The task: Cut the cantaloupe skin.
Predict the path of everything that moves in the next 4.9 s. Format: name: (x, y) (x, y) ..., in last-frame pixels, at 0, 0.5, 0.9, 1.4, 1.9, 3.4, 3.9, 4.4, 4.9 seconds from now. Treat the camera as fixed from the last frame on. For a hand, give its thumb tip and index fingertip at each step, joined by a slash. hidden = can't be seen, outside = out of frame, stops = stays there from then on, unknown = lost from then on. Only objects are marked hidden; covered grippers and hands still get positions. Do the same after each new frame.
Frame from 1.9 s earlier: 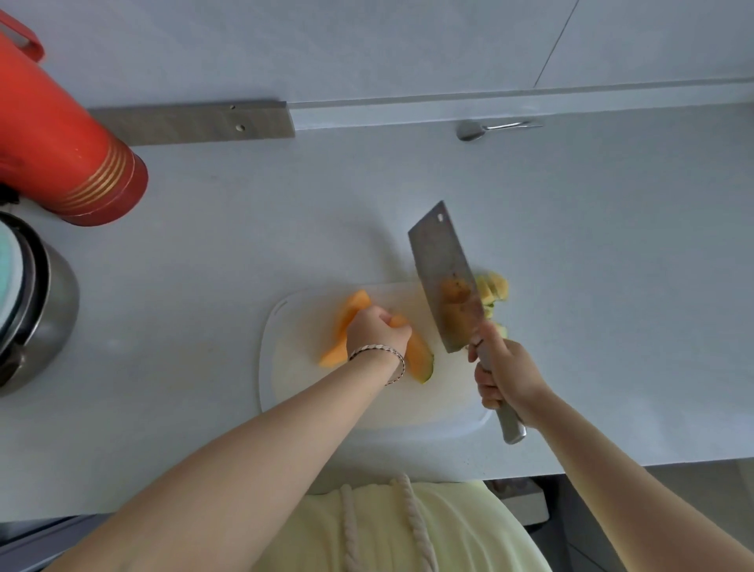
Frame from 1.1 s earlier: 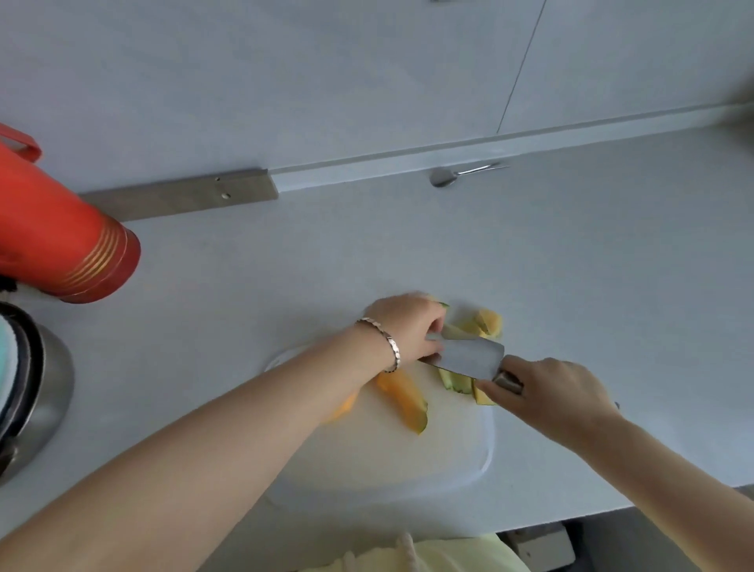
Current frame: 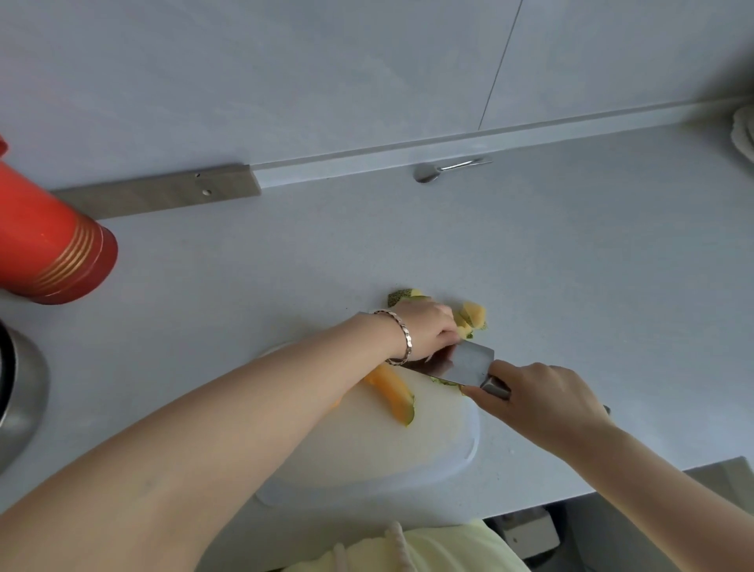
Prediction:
steel cleaver: (457, 363) (458, 335) (451, 351) (418, 361) (396, 370) (426, 346) (414, 353) (411, 346) (406, 345)
curved cantaloupe slice: (394, 392) (394, 392) (395, 393) (390, 365) (389, 367) (388, 366) (389, 362) (384, 362) (382, 366)
triangular rind wedge: (458, 328) (403, 319) stops
small pale rind piece: hidden hidden hidden hidden (404, 366) hidden hidden hidden (423, 333)
left hand: (460, 328)/(447, 340) (385, 306)/(397, 293) (389, 372)/(391, 366) (374, 356)/(365, 348) (370, 355)/(362, 351) (368, 358)/(355, 363) (370, 356)/(363, 356) (367, 356)/(358, 359) (364, 359)/(357, 352)
right hand: (461, 380)/(490, 382) (487, 369)/(508, 414) (482, 383)/(491, 429) (446, 398)/(464, 442) (435, 409)/(473, 445) (449, 373)/(452, 418) (438, 387)/(457, 427) (434, 373)/(445, 416) (439, 394)/(470, 432)

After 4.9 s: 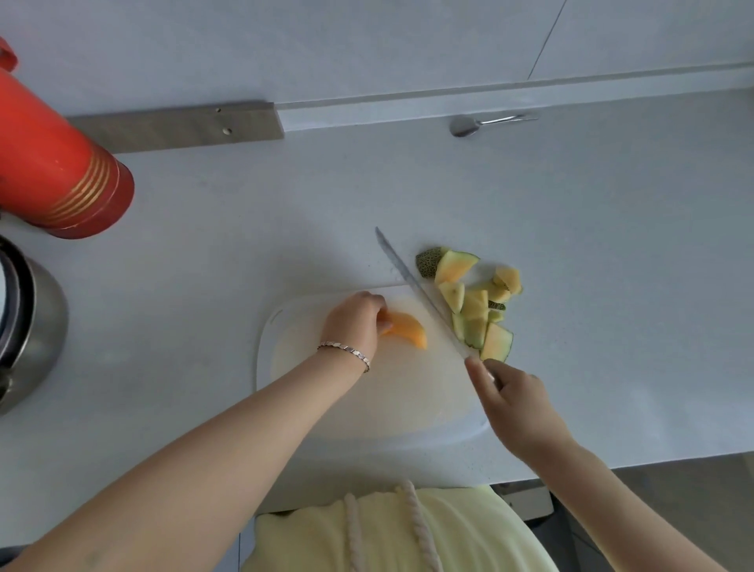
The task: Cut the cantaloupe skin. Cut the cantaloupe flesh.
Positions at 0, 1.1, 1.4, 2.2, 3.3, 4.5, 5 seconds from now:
steel cleaver: (434, 307) (409, 304) (424, 292) (478, 319) (483, 324) (399, 343) (367, 370)
narrow peeled cantaloupe strip: hidden hidden hidden (362, 355) hidden (341, 359) (322, 362)
thin rind sliver: hidden hidden hidden (476, 296) (486, 262) (484, 268) (484, 268)
left hand: (385, 318)/(378, 311) (386, 310)/(379, 310) (378, 311)/(373, 314) (476, 293)/(472, 280) (456, 256)/(473, 250) (326, 375)/(327, 355) (311, 376)/(303, 354)
right hand: (465, 359)/(495, 400) (443, 324)/(472, 357) (453, 314)/(463, 355) (489, 340)/(545, 353) (497, 350)/(535, 356) (431, 385)/(447, 429) (404, 405)/(429, 447)

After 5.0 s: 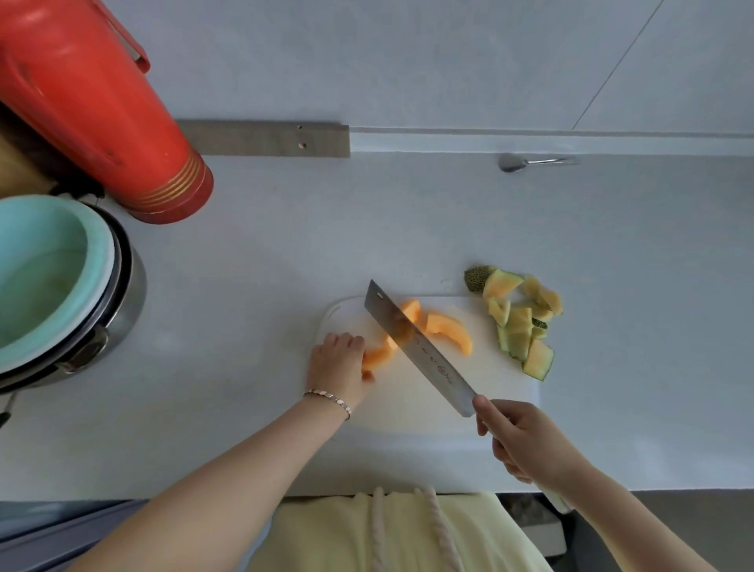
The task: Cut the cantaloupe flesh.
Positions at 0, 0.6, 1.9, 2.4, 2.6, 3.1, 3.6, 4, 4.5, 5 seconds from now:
steel cleaver: (431, 362) (413, 355) (391, 342) (380, 346) (374, 336) (381, 345) (385, 338) (378, 347) (385, 338) (375, 349)
narrow peeled cantaloupe strip: (376, 357) (368, 361) (366, 360) (364, 362) stops
left hand: (365, 369)/(358, 349) (351, 370)/(354, 362) (344, 369)/(351, 358) stops
right hand: (467, 396)/(487, 438) (443, 381)/(459, 424) (418, 368)/(431, 413) (405, 371)/(424, 410) (399, 366)/(414, 405) (407, 370)/(423, 413) (411, 364)/(417, 408) (403, 371)/(420, 413) (412, 366)/(420, 410) (399, 376)/(415, 416)

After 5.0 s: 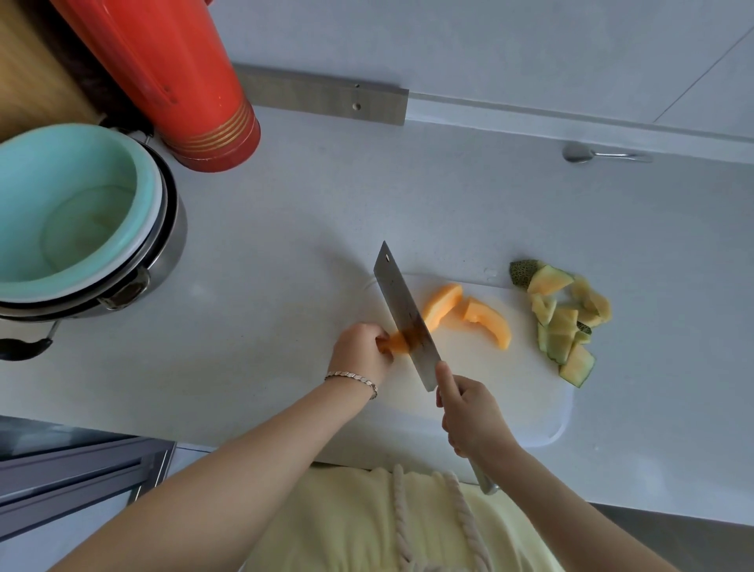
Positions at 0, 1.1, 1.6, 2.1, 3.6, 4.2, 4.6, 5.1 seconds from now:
steel cleaver: (413, 330) (415, 322) (415, 331) (423, 320) (413, 319) (398, 325) (410, 318) (399, 325)
right hand: (435, 361)/(446, 404) (437, 357)/(438, 402) (439, 360)/(449, 406) (446, 349)/(446, 396) (433, 350)/(431, 395) (416, 358)/(422, 397) (436, 352)/(438, 400) (419, 357)/(426, 399)

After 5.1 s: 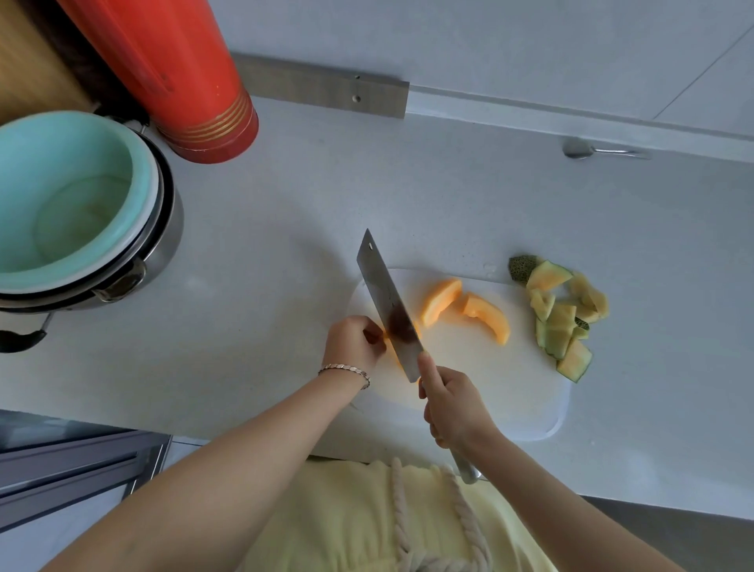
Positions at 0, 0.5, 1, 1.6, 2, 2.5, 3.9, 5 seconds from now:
steel cleaver: (398, 320) (429, 310) (426, 359) (421, 386) (490, 371) (548, 333) (435, 393) (450, 329)
thick peeled cantaloupe slice: (441, 301) (441, 301) (441, 301) (441, 301) (441, 301) (450, 293) (317, 301) (396, 341)
bunch of small cantaloupe bits: hidden (408, 335) (438, 346) (430, 333) (422, 342) (413, 354) (415, 339) (442, 317)
left hand: (371, 340)/(380, 336) (355, 304)/(362, 299) (448, 377)/(454, 307) (449, 340)/(449, 284) (410, 282)/(402, 267) (441, 309)/(431, 286) (322, 307)/(316, 319) (378, 349)/(379, 337)
right hand: (419, 352)/(425, 393) (457, 341)/(472, 389) (441, 385)/(465, 378) (478, 443)/(481, 400) (532, 407)/(561, 407) (577, 388)/(591, 431) (481, 403)/(508, 438) (483, 357)/(498, 405)

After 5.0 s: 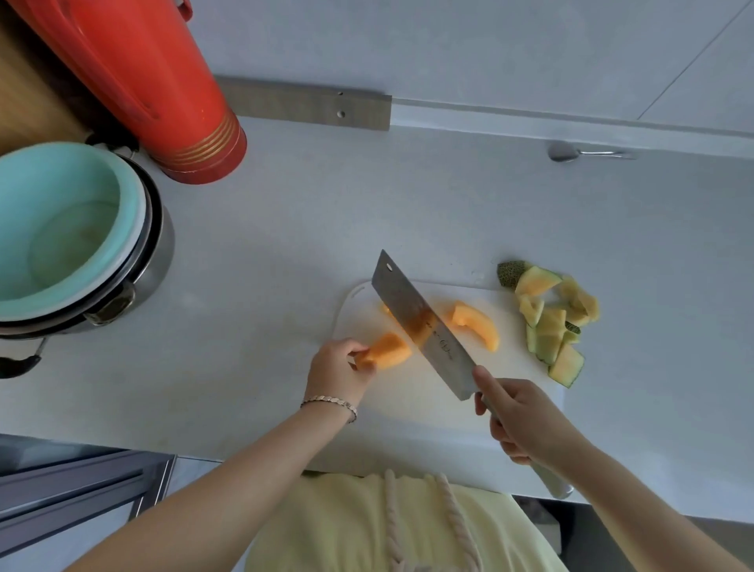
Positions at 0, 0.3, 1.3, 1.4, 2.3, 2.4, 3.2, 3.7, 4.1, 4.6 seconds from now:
steel cleaver: (435, 340) (422, 340) (422, 321) (423, 323) (402, 330) (413, 325) (412, 349) (408, 328) (411, 336) (409, 348)
right hand: (467, 367)/(484, 414) (455, 366)/(472, 413) (448, 346)/(458, 393) (452, 349)/(464, 397) (429, 358)/(445, 403) (438, 346)/(445, 393) (443, 374)/(465, 421) (433, 352)/(441, 398) (442, 362)/(460, 410) (438, 370)/(456, 419)

